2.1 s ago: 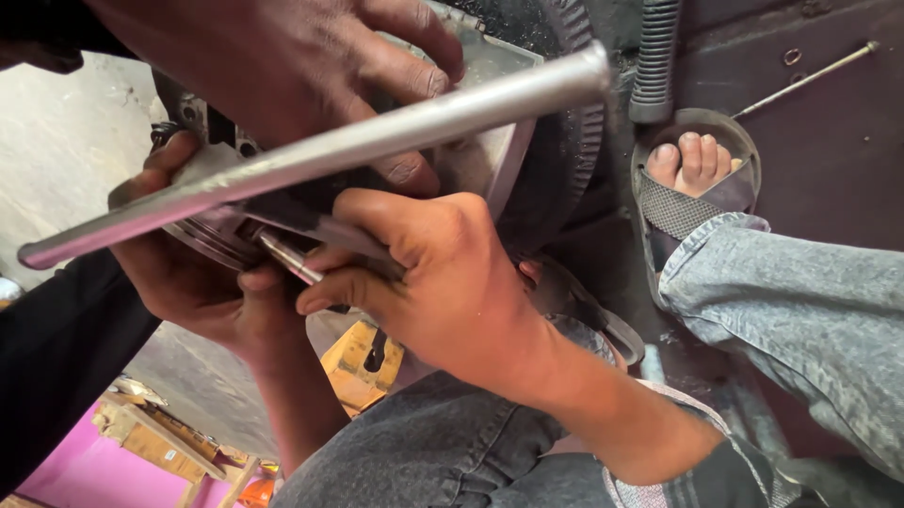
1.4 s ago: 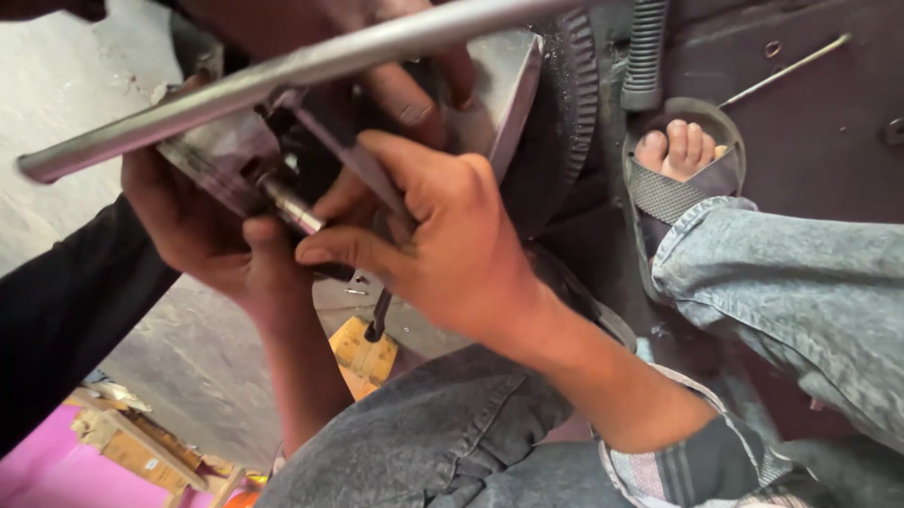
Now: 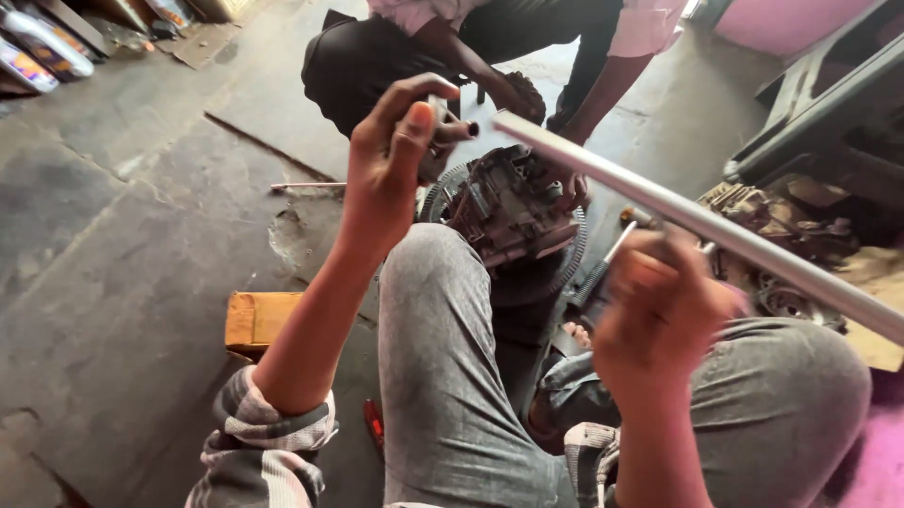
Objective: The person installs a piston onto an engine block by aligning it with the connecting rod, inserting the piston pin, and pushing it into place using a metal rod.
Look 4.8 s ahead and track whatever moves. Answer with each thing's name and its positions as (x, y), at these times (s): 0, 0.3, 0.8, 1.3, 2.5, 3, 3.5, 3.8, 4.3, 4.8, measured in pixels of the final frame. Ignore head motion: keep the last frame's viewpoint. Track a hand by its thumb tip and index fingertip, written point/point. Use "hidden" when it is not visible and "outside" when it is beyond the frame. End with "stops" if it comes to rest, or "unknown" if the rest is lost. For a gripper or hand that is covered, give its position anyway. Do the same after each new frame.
T-handle socket wrench: (671, 233) (661, 238) (605, 164) (592, 163) (651, 187) (623, 200) (600, 221) (591, 218) (565, 208) (566, 206)
metal piston: (435, 130) (462, 157) (519, 206) (517, 227) (500, 160) (528, 164) (548, 169) (552, 182) stops
shiny steel piston pin: (458, 131) (476, 164) hidden hidden (520, 174) (539, 184) (549, 188) (555, 200) stops
left hand: (424, 111)/(450, 101) (451, 133)/(482, 140) (528, 168)/(522, 211) (540, 172)/(528, 230) (516, 175)/(509, 147) (529, 183)/(534, 150) (549, 188)/(552, 152) (549, 199)/(556, 162) (550, 200)/(552, 162) (549, 202)/(546, 162)
right hand: (619, 243)/(612, 249) (634, 258)/(629, 261) (543, 213)/(559, 188) (540, 205)/(550, 202) (644, 157)/(642, 167) (585, 205)/(586, 203) (558, 216)/(567, 209) (555, 215)/(563, 208) (552, 207)/(560, 205) (558, 207)/(564, 213)

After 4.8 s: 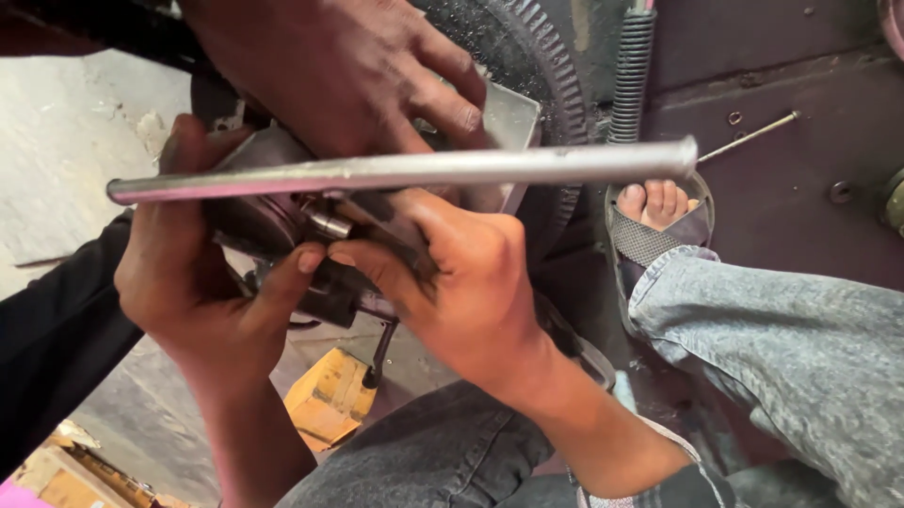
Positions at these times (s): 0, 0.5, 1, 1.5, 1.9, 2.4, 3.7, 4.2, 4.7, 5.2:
T-handle socket wrench: (353, 198) (358, 216) (339, 222) (298, 260) (298, 195) (337, 149) (391, 266) (381, 256) (395, 277) (365, 280)
metal piston: (266, 198) (259, 198) (251, 187) (241, 187) (257, 206) (222, 197) (134, 162) (137, 182) stops
shiny steel piston pin: (329, 223) (326, 230) (318, 221) (310, 213) (302, 215) (294, 218) (205, 177) (204, 197) hidden hidden
left hand: (322, 234)/(189, 147) (288, 257)/(191, 149) (204, 230)/(205, 147) (202, 225)/(215, 151) (227, 237)/(224, 151) (177, 221)/(194, 137) (97, 172)/(101, 115) (91, 187)/(91, 127) (80, 194)/(80, 134) (84, 192)/(89, 132)
right hand: (340, 246)/(370, 224) (341, 242)/(362, 220) (332, 236)/(334, 212) (329, 253)/(331, 199) (324, 225)/(343, 213) (372, 219)/(357, 228) (395, 295)/(408, 299) (407, 297)/(408, 296) (389, 306)/(393, 309) (368, 314)/(379, 313)

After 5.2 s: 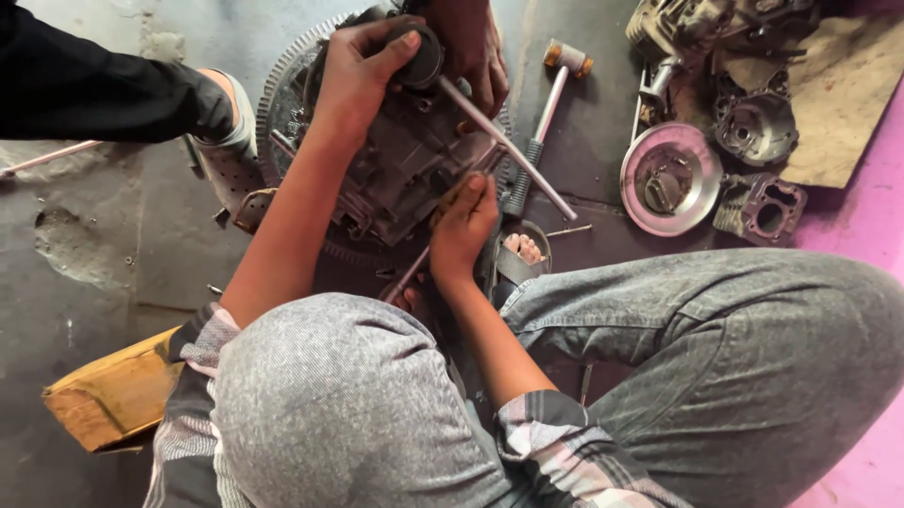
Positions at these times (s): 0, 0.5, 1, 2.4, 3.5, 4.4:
T-handle socket wrench: (492, 161) (490, 156) (524, 152) (489, 158) (468, 162) (723, 142)
metal piston: (417, 55) (411, 54) (404, 58) (372, 36) (369, 49) (362, 45)
shiny steel piston pin: hidden hidden hidden (439, 73) (430, 85) (415, 96)
left hand: (413, 38)/(421, 25) (413, 35)/(420, 21) (407, 38)/(415, 21) (424, 70)/(400, 25) (412, 58)/(397, 49) (391, 64)/(382, 12)
right hand: (480, 179)/(458, 195) (480, 172)/(457, 189) (507, 163)/(482, 179) (472, 174)/(444, 190) (454, 171)/(430, 186) (695, 160)/(644, 150)

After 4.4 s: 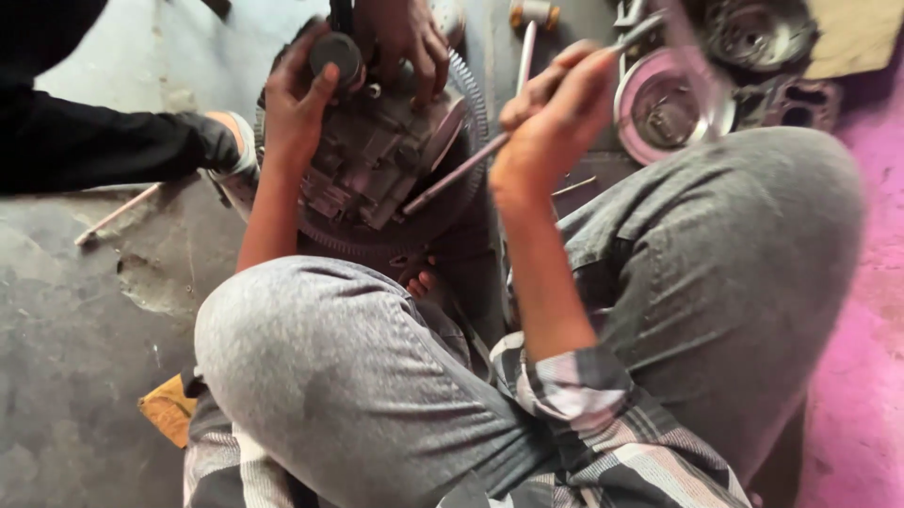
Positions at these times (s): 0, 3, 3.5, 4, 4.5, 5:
metal piston: (338, 63) hidden hidden (362, 13) stops
small wire circlip: hidden hidden hidden hidden (711, 200) (688, 476)
left hand: (336, 67)/(322, 26) (197, 308)/(174, 291) (190, 318)/(173, 306) (182, 324)/(172, 315) (284, 341)/(281, 312) (681, 489)/(648, 450)

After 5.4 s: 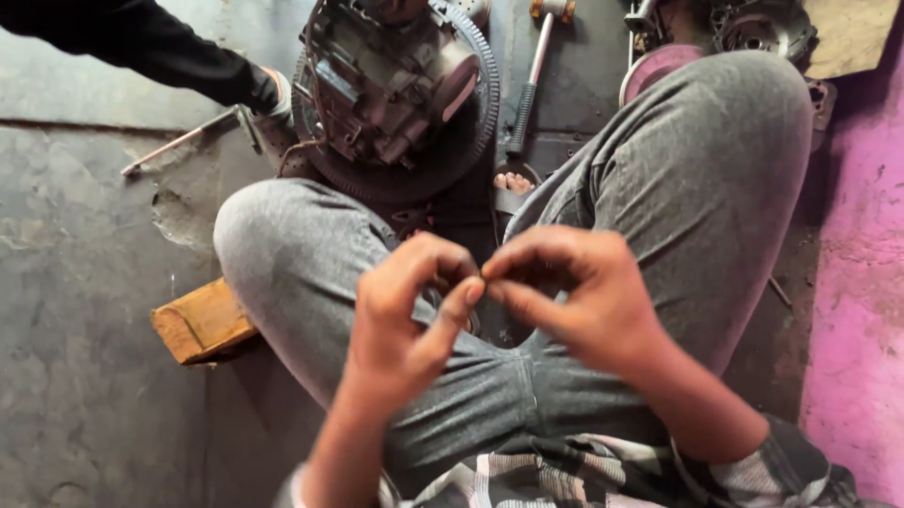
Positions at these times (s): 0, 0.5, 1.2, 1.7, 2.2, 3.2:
small wire circlip: (482, 279) hidden hidden (404, 31) stops
right hand: (497, 290)/(495, 273) (430, 2)/(429, 5) (408, 51)/(409, 46) (407, 37)/(410, 33) stops

